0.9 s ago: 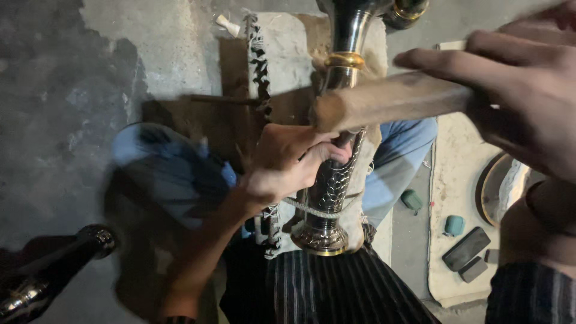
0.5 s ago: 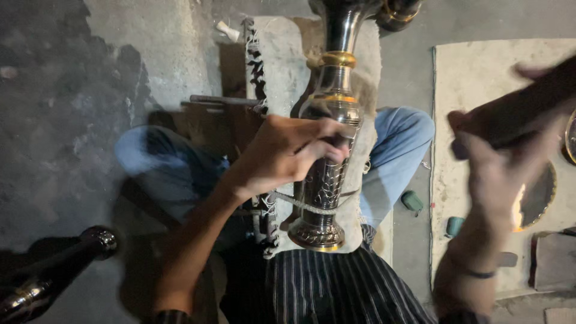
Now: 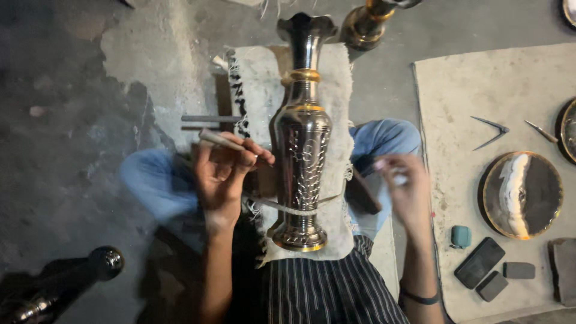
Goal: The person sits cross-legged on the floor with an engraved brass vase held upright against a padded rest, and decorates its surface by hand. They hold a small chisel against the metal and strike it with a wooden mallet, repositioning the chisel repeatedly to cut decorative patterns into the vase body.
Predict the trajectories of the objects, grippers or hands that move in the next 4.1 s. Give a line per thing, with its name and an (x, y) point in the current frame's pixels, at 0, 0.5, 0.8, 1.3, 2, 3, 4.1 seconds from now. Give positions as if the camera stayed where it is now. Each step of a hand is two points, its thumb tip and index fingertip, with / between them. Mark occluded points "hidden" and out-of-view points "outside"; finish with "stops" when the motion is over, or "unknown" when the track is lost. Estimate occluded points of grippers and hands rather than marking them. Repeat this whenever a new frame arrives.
small metal chisel: (229, 145) (233, 158) (233, 157) (236, 157) stops
left hand: (253, 156)/(241, 141) (259, 169)/(246, 160) (258, 168)/(246, 157) (261, 167)/(250, 156) stops
right hand: (382, 171)/(388, 162) outside outside outside (496, 169)/(489, 175) outside (457, 181)/(471, 170)

